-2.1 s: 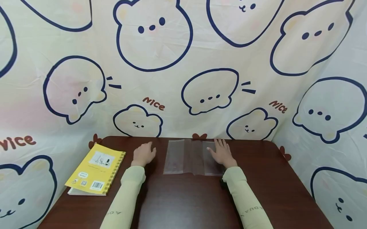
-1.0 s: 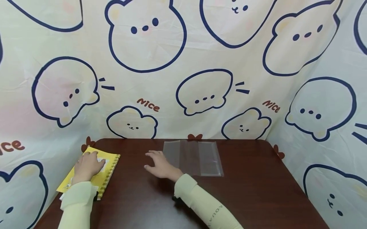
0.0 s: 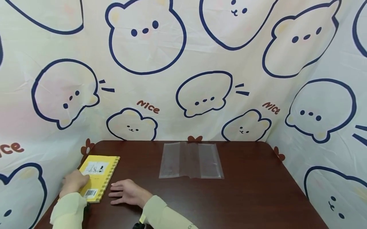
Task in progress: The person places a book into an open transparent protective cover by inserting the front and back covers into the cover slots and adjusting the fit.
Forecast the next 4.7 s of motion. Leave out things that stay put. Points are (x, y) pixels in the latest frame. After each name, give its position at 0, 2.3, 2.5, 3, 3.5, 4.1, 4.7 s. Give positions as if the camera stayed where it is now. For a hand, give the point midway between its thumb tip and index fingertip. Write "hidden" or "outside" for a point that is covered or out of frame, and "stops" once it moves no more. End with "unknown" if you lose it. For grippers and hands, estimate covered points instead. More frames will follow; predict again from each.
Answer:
yellow book: (95, 177) (109, 167) (118, 164) (134, 155) (144, 151) (154, 151) (162, 150)
left hand: (79, 179) (89, 170) (99, 166) (115, 157) (127, 152) (136, 152) (144, 152)
right hand: (106, 185) (118, 177) (128, 173) (142, 164) (153, 160) (163, 159) (171, 154)

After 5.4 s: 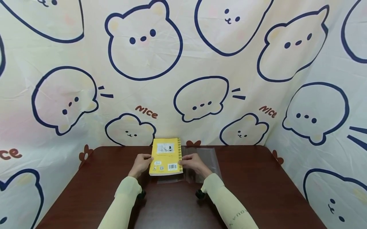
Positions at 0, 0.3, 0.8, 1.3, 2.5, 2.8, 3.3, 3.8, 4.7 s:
yellow book: (166, 156) (169, 157) (172, 159) (173, 162) stops
left hand: (149, 157) (151, 157) (155, 159) (156, 161) (156, 164) (156, 164) (157, 164) (158, 161) (165, 150)
right hand: (176, 160) (178, 161) (181, 164) (182, 168) (181, 170) (182, 170) (180, 168) (180, 171) (185, 164)

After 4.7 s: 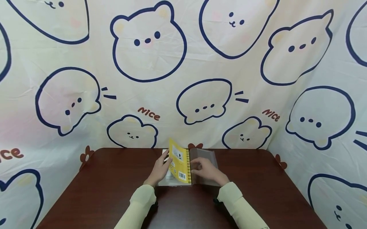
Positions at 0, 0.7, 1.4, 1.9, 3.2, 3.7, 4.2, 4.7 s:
transparent plastic book cover: (201, 161) (201, 161) (201, 161) (201, 161) (201, 161) (207, 166) stops
left hand: (167, 152) (177, 150) (190, 149) (195, 157) (193, 166) (194, 167) (195, 168) (196, 169)
right hand: (187, 167) (199, 169) stops

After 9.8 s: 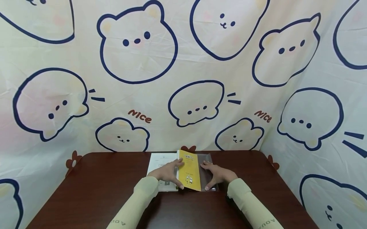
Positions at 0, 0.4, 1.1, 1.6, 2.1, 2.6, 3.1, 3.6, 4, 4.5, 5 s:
yellow book: (175, 171) (176, 171) (177, 171) (178, 171) (179, 171) (180, 171) (181, 172) (182, 172) (183, 172) stops

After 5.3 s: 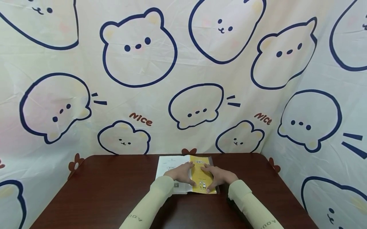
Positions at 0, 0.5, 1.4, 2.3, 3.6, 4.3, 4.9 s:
yellow book: (186, 174) (186, 174) (189, 174) (191, 174) (189, 175) (189, 173) (194, 174)
left hand: (192, 175) (186, 177) (189, 177) (191, 177) (159, 175) (170, 164) (181, 158)
right hand: (199, 179) (199, 179) (200, 179) (198, 176) (192, 175) (194, 173) (197, 161)

